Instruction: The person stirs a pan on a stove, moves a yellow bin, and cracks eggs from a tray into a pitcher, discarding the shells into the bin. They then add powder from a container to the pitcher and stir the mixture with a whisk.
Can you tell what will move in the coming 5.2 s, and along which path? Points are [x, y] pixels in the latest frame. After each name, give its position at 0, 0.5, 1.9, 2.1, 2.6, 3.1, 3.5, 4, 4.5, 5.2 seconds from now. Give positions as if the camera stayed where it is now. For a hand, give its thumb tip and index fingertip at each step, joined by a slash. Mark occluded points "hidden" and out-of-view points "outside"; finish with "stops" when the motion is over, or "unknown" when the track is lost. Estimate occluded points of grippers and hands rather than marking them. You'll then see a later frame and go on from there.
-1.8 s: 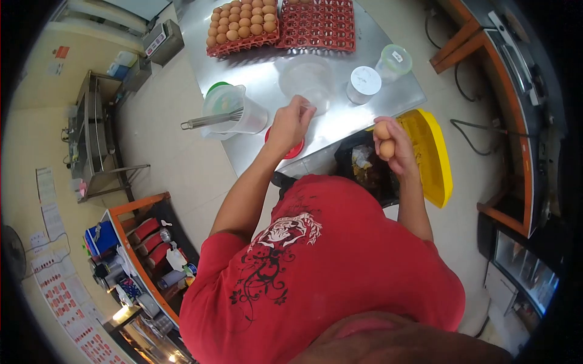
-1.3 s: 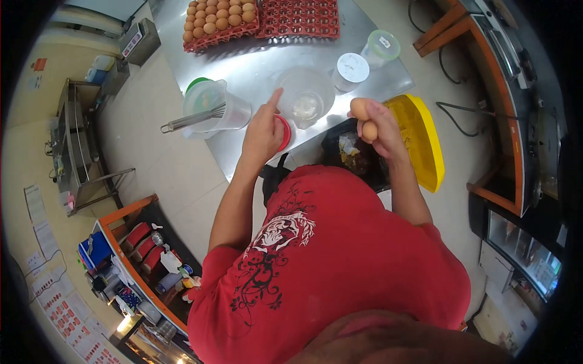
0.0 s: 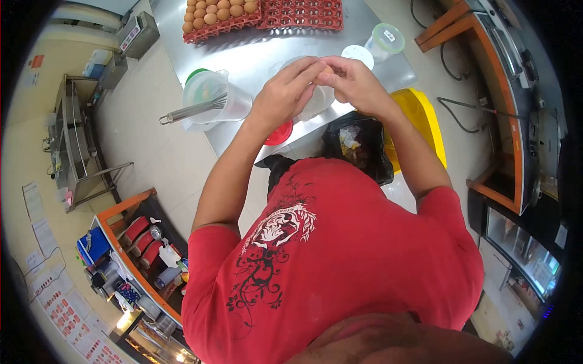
brown egg: hidden hidden [383, 135] hidden hidden hidden hidden [369, 96] [340, 80] [337, 77]
small eggshell fragment: hidden hidden [301, 102] [301, 102] [329, 118] [353, 133] [368, 143] hidden hidden hidden
left hand: [311, 86]/[324, 63] [304, 84]/[318, 63] [268, 97]/[267, 85] [279, 117]/[281, 101] [245, 150]/[243, 137] [247, 147]/[245, 135] [261, 133]/[260, 119] [279, 103]/[280, 90] [307, 90]/[312, 74] [317, 93]/[326, 71]
right hand: [319, 75]/[312, 71] [313, 78]/[312, 65] [365, 124]/[362, 120] [318, 98]/[308, 92] [312, 106]/[316, 105] [323, 98]/[313, 95] [390, 153]/[375, 145] [366, 104]/[363, 87] [339, 92]/[338, 69] [336, 85]/[333, 67]

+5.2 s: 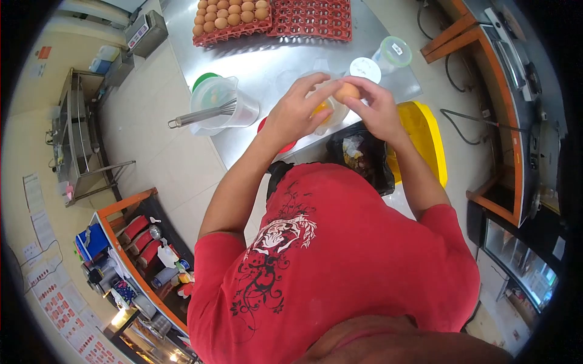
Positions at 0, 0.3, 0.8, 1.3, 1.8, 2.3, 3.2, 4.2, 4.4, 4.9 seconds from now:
brown egg: [346, 92] [336, 89] [375, 126] hidden hidden hidden hidden hidden hidden hidden
brown egg: [247, 16] [247, 16] [247, 16] [247, 16] [247, 16] [247, 16] outside [341, 91] [329, 92] [327, 93]
brown egg: [261, 14] [261, 14] [261, 14] [261, 14] [258, 12] outside [329, 21] hidden hidden hidden
brown egg: [209, 26] [209, 26] [209, 26] [209, 26] [209, 26] [209, 26] [136, 57] [310, 78] [305, 77] [304, 79]
brown egg: [199, 30] [199, 30] [199, 30] [199, 30] [196, 30] [177, 29] [146, 68] hidden hidden hidden
left hand: [326, 106]/[336, 86] [319, 100]/[332, 83] [306, 118]/[308, 88] [159, 133]/[152, 122] [198, 36]/[195, 23] [175, 27]/[177, 24] [133, 55]/[137, 47] [330, 111]/[326, 83] [324, 110]/[320, 83] [319, 108]/[317, 87]
right hand: [345, 100]/[342, 81] [330, 97]/[324, 80] [375, 132]/[368, 118] [294, 23]/[293, 18] [257, 18]/[254, 6] outside [312, 4]/outside [340, 100]/[339, 81] [327, 96]/[322, 85] [323, 98]/[319, 90]

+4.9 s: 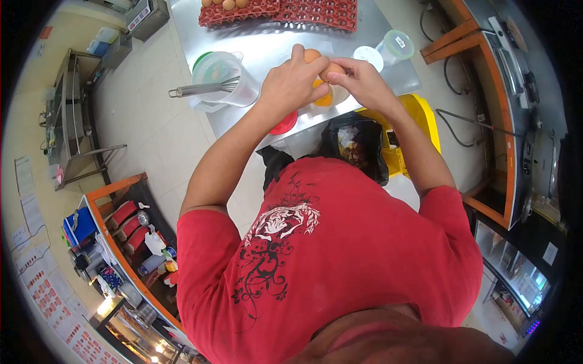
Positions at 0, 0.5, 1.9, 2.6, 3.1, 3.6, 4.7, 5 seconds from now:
brown egg: hidden hidden [359, 71] [335, 70] [365, 98] hidden hidden hidden
brown egg: [312, 56] [313, 56] [318, 52] [315, 56] [292, 47] [352, 75] [333, 65] [333, 66]
left hand: [324, 86]/[323, 65] [325, 86]/[327, 64] [334, 86]/[332, 59] [322, 86]/[325, 65] [313, 65]/[312, 44] [361, 79]/[347, 67] [322, 75]/[335, 54] [321, 74]/[333, 54]
right hand: [330, 75]/[325, 68] [335, 77]/[332, 61] [354, 84]/[356, 62] [333, 78]/[331, 60] [366, 109]/[358, 94] [353, 87]/[351, 62] [331, 66]/[324, 60] [329, 67]/[324, 60]

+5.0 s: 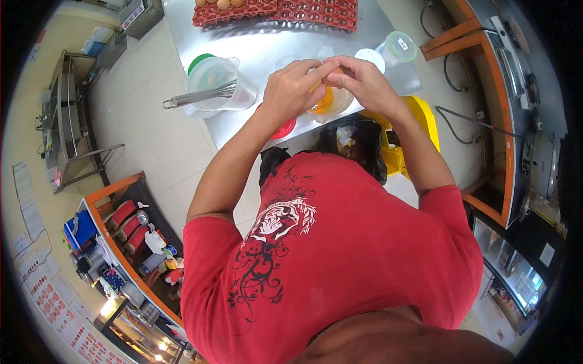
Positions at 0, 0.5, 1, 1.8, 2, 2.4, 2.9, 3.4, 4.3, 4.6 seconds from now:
brown egg: [333, 75] [336, 73] [368, 135] hidden hidden hidden hidden hidden hidden hidden
brown egg: hidden hidden [280, 76] [363, 79] [360, 78] [338, 73] [338, 73] [353, 94] hidden hidden
left hand: [321, 82]/[335, 62] [321, 86]/[337, 62] [275, 57]/[283, 48] [331, 76]/[327, 53] [336, 89]/[349, 68] [326, 85]/[342, 67] [319, 84]/[338, 69] [341, 112]/[354, 76] [198, 6]/outside [196, 1]/outside
right hand: [330, 77]/[324, 68] [330, 80]/[329, 67] [373, 128]/[368, 111] [356, 90]/[358, 65] [355, 86]/[353, 63] [334, 78]/[326, 65] [335, 82]/[330, 62] [353, 102]/[345, 87] outside outside

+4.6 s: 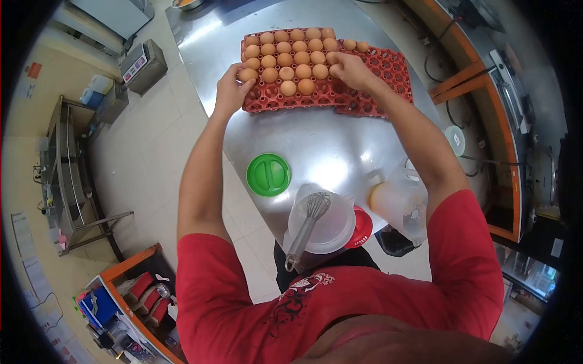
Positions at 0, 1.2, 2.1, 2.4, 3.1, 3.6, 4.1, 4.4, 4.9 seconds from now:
brown egg: [320, 71] [472, 132] [448, 213] [445, 213] [438, 212] [450, 223] hidden hidden hidden
brown egg: [356, 79] [478, 163] hidden hidden hidden hidden [450, 228] [458, 212] [444, 215]
brown egg: [288, 88] [150, 171] [423, 213] [433, 201] [427, 199] [438, 211] [422, 212] [430, 208] [433, 200]
brown egg: [248, 76] [196, 188] hidden hidden hidden hidden [390, 215] hidden hidden
left hand: [249, 78]/[243, 62] [156, 187]/[147, 142] [430, 234]/[435, 216] [435, 228]/[441, 212] [427, 226]/[433, 211] [438, 237]/[446, 219] [436, 230]/[437, 215] [442, 229]/[442, 213] [435, 226]/[441, 210]
right hand: [335, 69]/[333, 65] [477, 145]/[461, 117] [447, 223]/[452, 204] [449, 223]/[442, 205] [441, 221]/[436, 202] [448, 233]/[442, 223] [454, 222]/[444, 218] [456, 222]/[457, 204] [445, 221]/[441, 203]

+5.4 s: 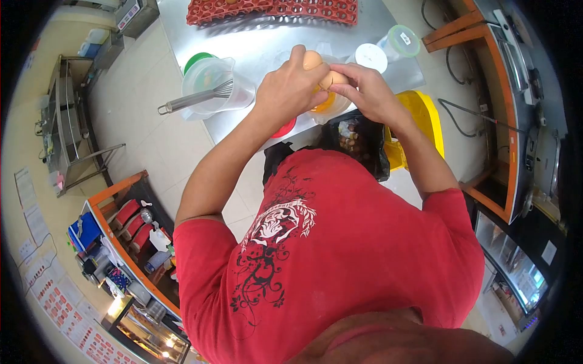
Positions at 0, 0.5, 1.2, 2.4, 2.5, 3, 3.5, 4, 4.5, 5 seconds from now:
brown egg: [312, 60] [315, 59] [325, 53] [352, 80] [341, 77] [337, 80] [363, 101] hidden hidden hidden
left hand: [323, 94]/[324, 72] [318, 92]/[322, 71] [335, 100]/[342, 64] [336, 92]/[345, 69] [332, 92]/[345, 71] [317, 91]/[334, 68] [340, 102]/[350, 65] [360, 78]/[349, 61] [337, 86]/[337, 62] [317, 89]/[334, 75]
right hand: [333, 85]/[328, 68] [338, 86]/[332, 67] [357, 89]/[339, 71] [350, 89]/[345, 66] [342, 86]/[336, 67] [333, 84]/[328, 65] [365, 108]/[354, 94] [352, 97]/[354, 66] [356, 91]/[356, 67] [336, 88]/[330, 67]

